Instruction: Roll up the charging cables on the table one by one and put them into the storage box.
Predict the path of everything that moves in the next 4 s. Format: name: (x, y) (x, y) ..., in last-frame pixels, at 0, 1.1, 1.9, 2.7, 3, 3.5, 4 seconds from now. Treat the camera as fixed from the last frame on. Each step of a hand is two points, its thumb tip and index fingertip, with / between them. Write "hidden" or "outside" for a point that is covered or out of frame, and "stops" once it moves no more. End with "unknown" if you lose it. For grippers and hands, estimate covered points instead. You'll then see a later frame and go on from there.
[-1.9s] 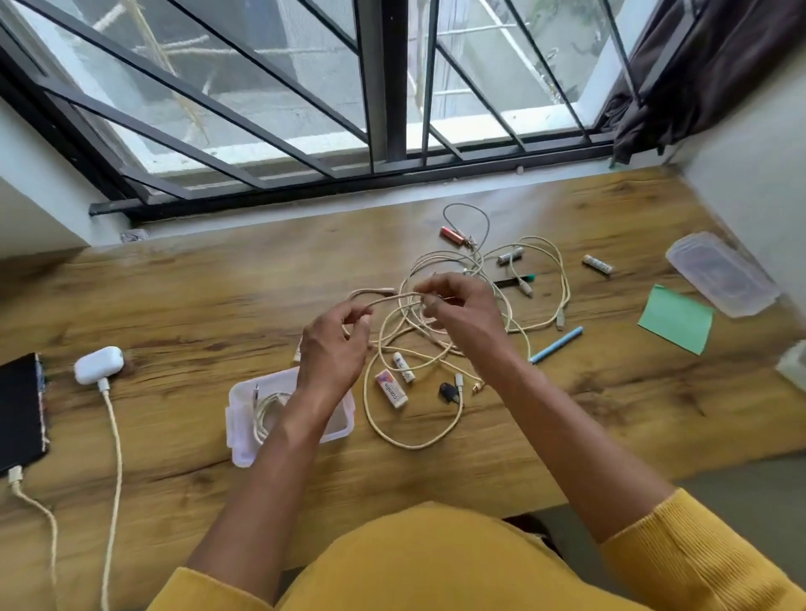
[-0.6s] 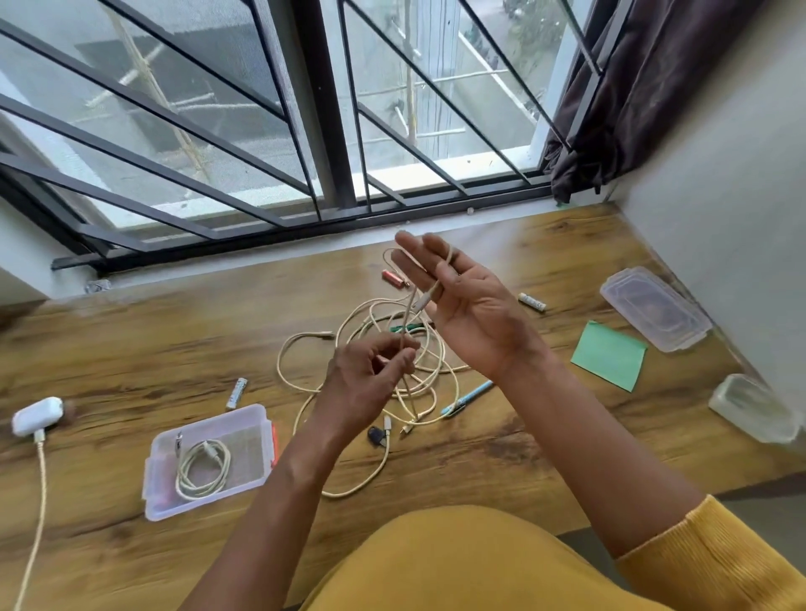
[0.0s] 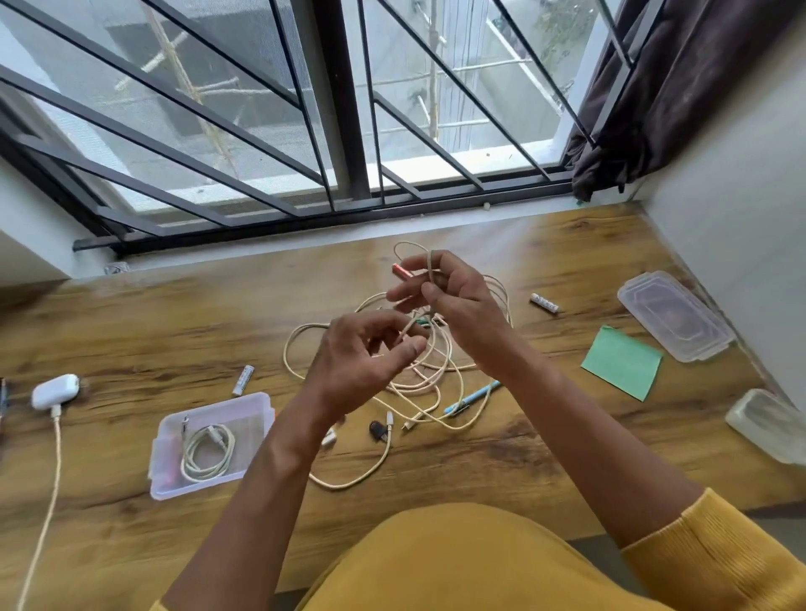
beige charging cable: (421, 312) (412, 249) (423, 257) (410, 272) (419, 244) (443, 210) (438, 180)
left hand: (421, 342)/(423, 338) (392, 271)/(406, 288) (420, 304)/(427, 305) (394, 268)/(405, 258) (389, 245)/(397, 228) (415, 276)/(430, 261) (422, 247)/(431, 215)
right hand: (427, 288)/(408, 272) (431, 244)/(402, 263) (422, 265)/(411, 268) (425, 288)/(413, 310) (429, 253)/(418, 271) (447, 184)/(420, 169) (429, 193)/(411, 184)

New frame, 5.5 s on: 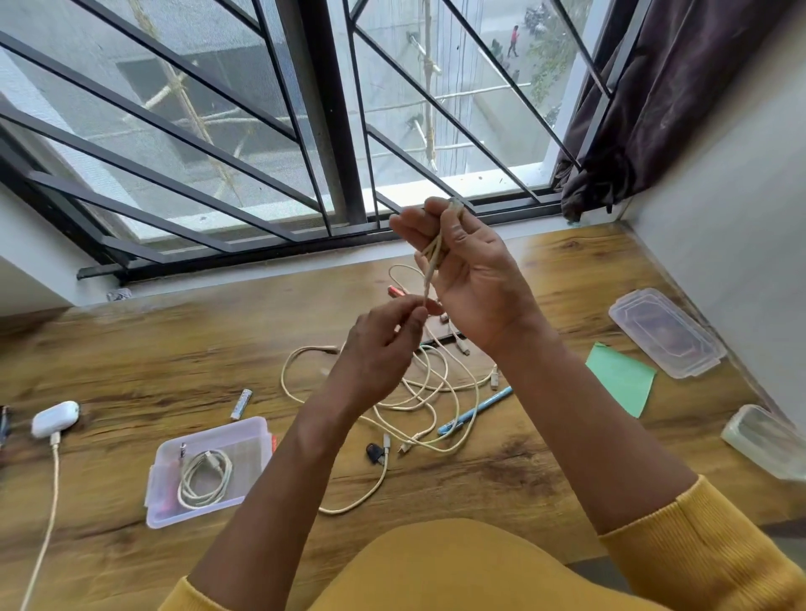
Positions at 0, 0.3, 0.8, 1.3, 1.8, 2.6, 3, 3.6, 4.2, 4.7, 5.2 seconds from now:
beige charging cable: (437, 249) (441, 254) (397, 303) (384, 312) (397, 303) (397, 320) (359, 317) (392, 327) (396, 316) (390, 311) (397, 311)
left hand: (422, 308)/(438, 311) (429, 314)/(431, 314) (371, 301)/(378, 302) (370, 290)/(379, 287) (384, 302)/(397, 282) (378, 307)/(388, 300) (340, 301)/(346, 302) (369, 315)/(383, 310) (375, 299)/(380, 287) (367, 290)/(369, 277) (376, 299)/(379, 289)
right hand: (444, 217)/(424, 211) (429, 255)/(420, 249) (404, 301)/(386, 326) (395, 311)/(392, 341) (416, 280)/(413, 305) (407, 285)/(383, 308) (401, 313)/(398, 315) (422, 288)/(417, 283) (410, 310)/(406, 297) (414, 298)/(402, 295) (411, 294)/(401, 289)

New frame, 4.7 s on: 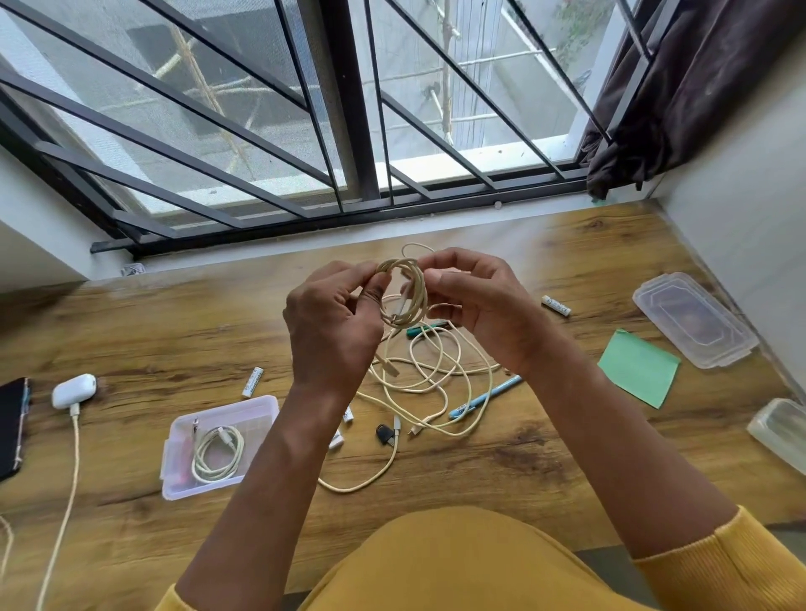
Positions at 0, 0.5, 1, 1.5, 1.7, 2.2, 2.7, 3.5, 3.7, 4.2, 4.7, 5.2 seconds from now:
beige charging cable: (403, 294) (410, 293) (408, 313) (383, 290) (362, 280) (339, 303) (303, 327) (227, 360) (219, 364) (205, 374) (200, 382) (191, 356)
left hand: (380, 270)/(382, 257) (389, 280)/(392, 270) (394, 261)/(411, 286) (352, 246)/(373, 291) (321, 243)/(349, 281) (290, 275)/(327, 304) (254, 297)/(291, 327) (179, 334)/(232, 361) (166, 336)/(215, 358) (160, 341)/(196, 371) (166, 345)/(202, 372) (128, 332)/(172, 359)
right hand: (429, 280)/(416, 276) (426, 275)/(415, 270) (412, 284)/(406, 282) (413, 289)/(406, 308) (384, 340)/(381, 352) (384, 333)/(384, 328) (337, 330)/(324, 321) (247, 370)/(250, 337) (249, 383)/(242, 338) (195, 396)/(195, 367) (191, 362)/(199, 350) (256, 350)/(262, 335)

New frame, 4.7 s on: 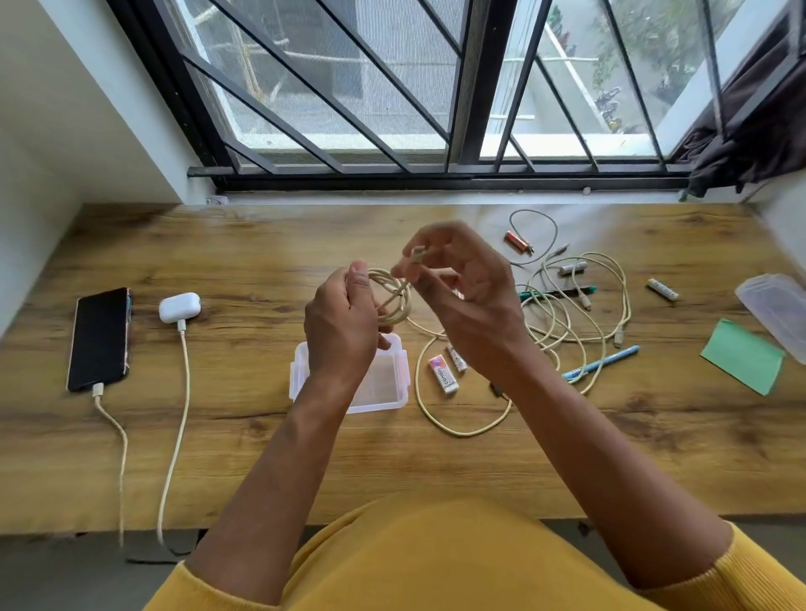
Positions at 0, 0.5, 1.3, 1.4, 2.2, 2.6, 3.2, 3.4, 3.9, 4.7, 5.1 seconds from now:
beige charging cable: (389, 296) (379, 271) (401, 289) (400, 287) (392, 287) (378, 285) (407, 285) (411, 288) (412, 283) (404, 271) (401, 266)
left hand: (350, 257)/(369, 293) (334, 234)/(365, 269) (365, 245)/(384, 284) (363, 244)/(382, 284) (354, 248)/(367, 284) (336, 252)/(355, 288) (376, 242)/(388, 275) (376, 245)/(390, 269) (376, 243)/(381, 277) (365, 240)/(374, 270) (361, 241)/(391, 268)
right hand: (406, 270)/(415, 259) (440, 275)/(437, 263) (413, 306)/(418, 270) (422, 303)/(423, 266) (401, 289)/(405, 269) (413, 279)/(415, 244) (405, 285)/(409, 253) (408, 282)/(401, 256) (417, 260)/(430, 248) (432, 263)/(432, 260) (430, 263)/(423, 270)

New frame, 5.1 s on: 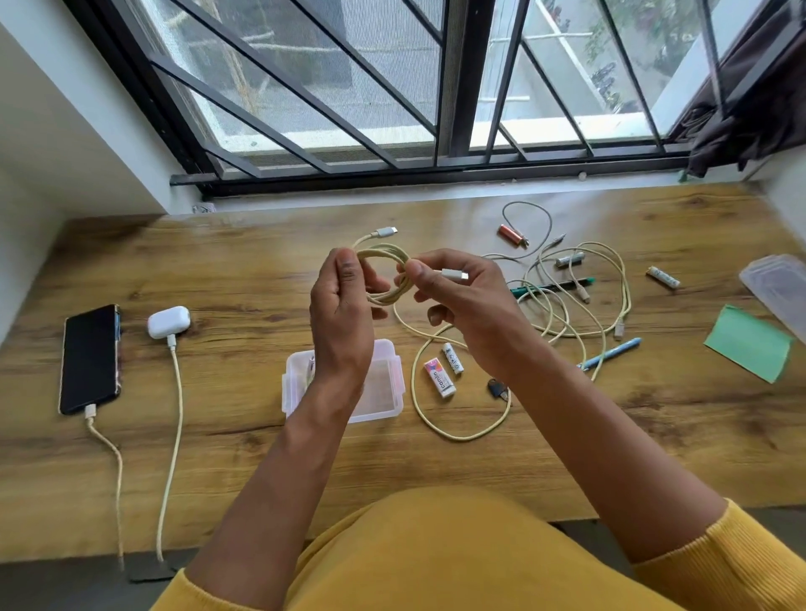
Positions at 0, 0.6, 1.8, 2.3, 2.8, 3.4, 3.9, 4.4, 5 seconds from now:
beige charging cable: (385, 275) (388, 280) (393, 284) (393, 282) (396, 276) (409, 278) (402, 284) (375, 305) (386, 295)
left hand: (342, 251)/(375, 277) (350, 256)/(389, 267) (366, 272)/(365, 271) (361, 278)/(376, 275) (383, 282)/(390, 271) (396, 277)/(392, 259) (398, 258)/(392, 250) (359, 260)/(355, 253) (364, 270)/(362, 252)
right hand: (415, 270)/(409, 276) (417, 266)/(413, 272) (418, 269)/(413, 276) (416, 264)/(414, 270) (424, 256)/(416, 264) (429, 258)/(420, 268) (401, 273)/(396, 282) (387, 296)/(383, 287) (407, 277)/(406, 277)

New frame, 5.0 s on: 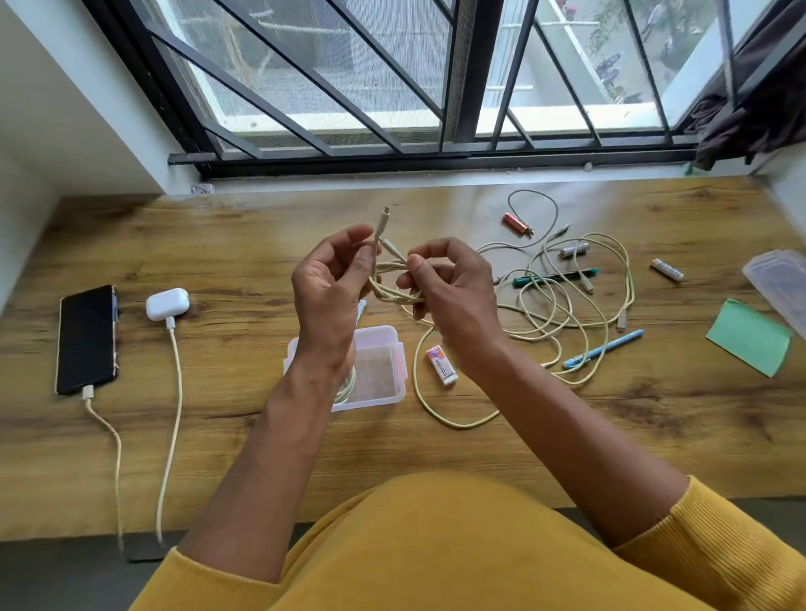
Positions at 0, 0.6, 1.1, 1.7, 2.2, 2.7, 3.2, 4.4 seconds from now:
beige charging cable: (393, 280) (393, 281) (383, 288) (370, 369) stops
cream charging cable: (550, 373) (550, 373) (550, 373) (550, 373) (550, 373) (550, 373) (550, 373) (630, 215)
left hand: (370, 254)/(368, 236) (386, 250)/(380, 239) (374, 263)/(361, 241) (341, 346)/(351, 328) (345, 363)/(347, 359) (352, 323)/(357, 317) (459, 321)/(470, 307) (533, 215)/(553, 191)
right hand: (414, 262)/(412, 263) (407, 258)/(407, 265) (394, 274)/(399, 252) (368, 338)/(373, 338) (362, 348)/(361, 342) (410, 326)/(399, 320) (520, 334)/(521, 327) (601, 219)/(585, 239)

